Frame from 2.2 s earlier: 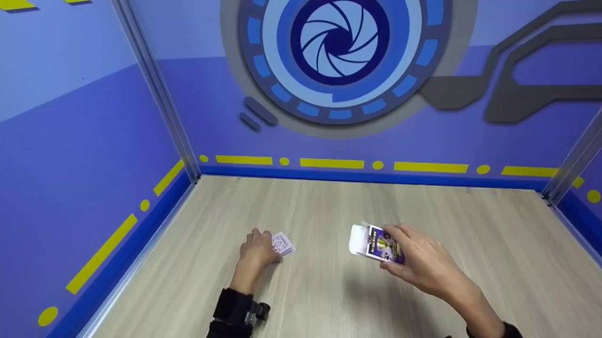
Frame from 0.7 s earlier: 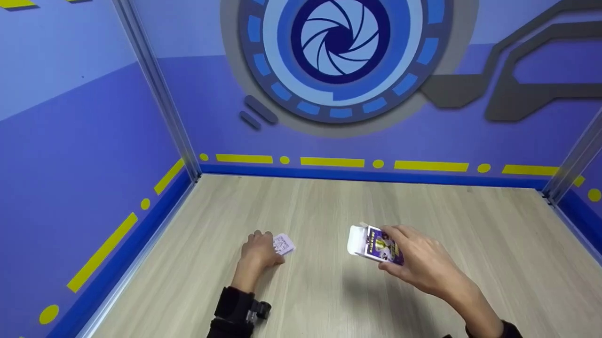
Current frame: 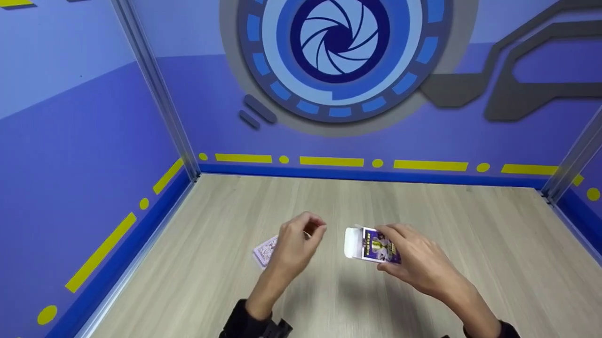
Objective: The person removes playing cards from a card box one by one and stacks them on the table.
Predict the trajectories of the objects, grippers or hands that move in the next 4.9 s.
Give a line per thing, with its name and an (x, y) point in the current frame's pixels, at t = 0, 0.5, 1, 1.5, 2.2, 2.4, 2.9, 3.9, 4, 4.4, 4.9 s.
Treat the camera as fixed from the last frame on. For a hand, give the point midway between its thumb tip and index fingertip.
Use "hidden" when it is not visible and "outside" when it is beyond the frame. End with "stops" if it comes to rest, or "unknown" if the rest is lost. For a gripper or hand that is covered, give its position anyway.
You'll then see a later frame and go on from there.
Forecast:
purple card box: (378, 246) (374, 250) (370, 256) (372, 254) (375, 250) (373, 252) (377, 249) (387, 240) stops
patterned playing card: hidden hidden hidden (346, 253) (341, 249) (340, 251) (339, 244) (276, 220) (275, 225) (275, 234) (276, 240)
left hand: (328, 230) (350, 248) (352, 255) (350, 251) (346, 256) (344, 258) (342, 249) (278, 227) (277, 231) (278, 243) (277, 250)
right hand: (379, 251) (374, 255) (369, 261) (370, 260) (373, 256) (371, 257) (376, 253) (389, 244) stops

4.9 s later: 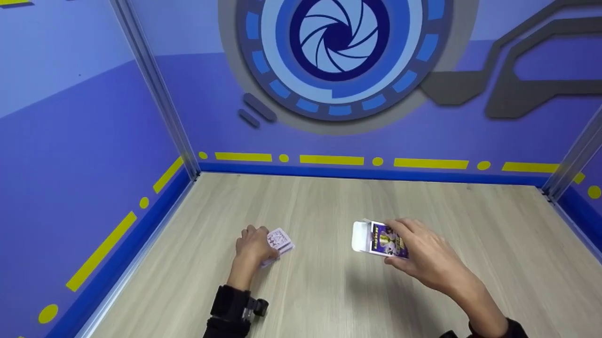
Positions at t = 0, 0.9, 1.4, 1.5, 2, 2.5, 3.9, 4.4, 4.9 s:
purple card box: (386, 239) (385, 240) (385, 238) (385, 238) (382, 240) (373, 250) stops
left hand: (277, 249) (277, 252) (280, 232) (288, 226) (341, 235) (351, 249) (343, 239) (348, 252) (343, 248)
right hand: (387, 245) (386, 245) (387, 243) (386, 244) (384, 245) (373, 254) stops

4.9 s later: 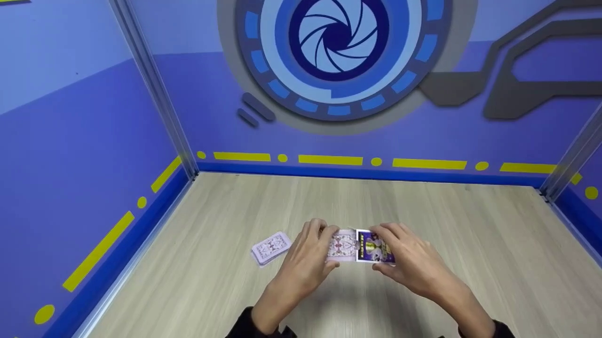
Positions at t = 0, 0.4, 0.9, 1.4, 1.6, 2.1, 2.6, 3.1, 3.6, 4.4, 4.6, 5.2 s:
purple card box: (374, 246) (384, 237) (392, 232) (390, 232) (390, 233) (389, 235) (387, 236) stops
patterned playing card: (340, 244) (321, 232) (286, 221) (275, 227) (274, 233) (275, 239) (277, 242) stops
left hand: (342, 248) (323, 235) (286, 226) (275, 233) (274, 239) (276, 247) (277, 252) (275, 254) (278, 253) (272, 249) stops
right hand: (374, 252) (386, 242) (393, 238) (391, 239) (391, 239) (389, 240) (388, 242) stops

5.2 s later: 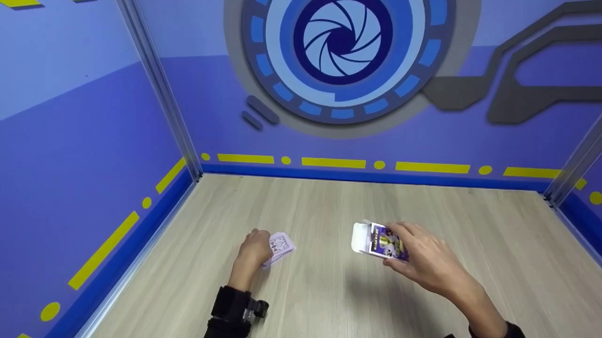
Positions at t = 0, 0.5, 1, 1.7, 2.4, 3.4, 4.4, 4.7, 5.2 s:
purple card box: (385, 241) (383, 243) (374, 250) (370, 257) (375, 250) (383, 247) (393, 239) stops
patterned playing card: hidden hidden hidden hidden (343, 248) (329, 244) (277, 241) stops
left hand: (272, 250) (286, 233) (348, 247) (351, 257) (342, 243) (333, 247) (279, 251) (280, 255) (277, 255)
right hand: (386, 246) (384, 248) (374, 256) (369, 262) (374, 256) (384, 251) (395, 245) stops

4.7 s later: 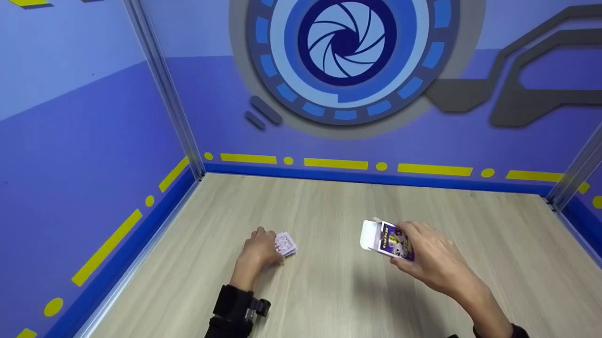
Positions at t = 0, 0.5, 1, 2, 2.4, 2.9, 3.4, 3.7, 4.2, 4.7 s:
purple card box: (393, 240) (392, 242) (390, 242) (388, 244) (384, 247) (378, 252) (374, 258) (372, 260) (375, 256) (380, 251)
left hand: (282, 254) (278, 255) (280, 252) (289, 233) (337, 235) (355, 252) (355, 257) (353, 259) (351, 254) (350, 247)
right hand: (394, 247) (393, 249) (392, 249) (389, 250) (385, 253) (377, 257) (374, 262) (372, 264) (374, 262) (379, 256)

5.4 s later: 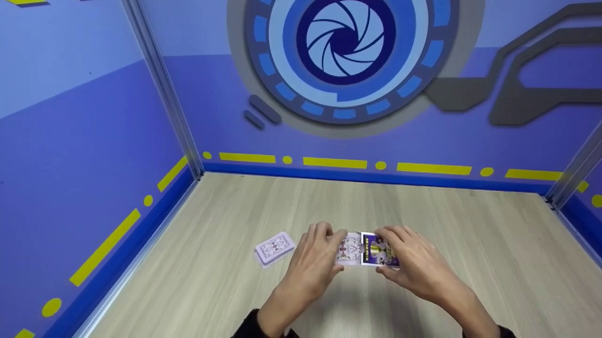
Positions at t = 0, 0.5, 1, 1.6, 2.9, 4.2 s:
purple card box: (379, 250) (399, 234) (403, 231) (399, 235) (397, 237) (376, 251)
patterned playing card: (346, 249) (303, 220) (279, 224) (277, 236) (279, 245) (274, 247)
left hand: (348, 252) (304, 226) (280, 231) (279, 246) (279, 255) (355, 253)
right hand: (378, 255) (400, 239) (405, 237) (401, 241) (399, 244) (376, 257)

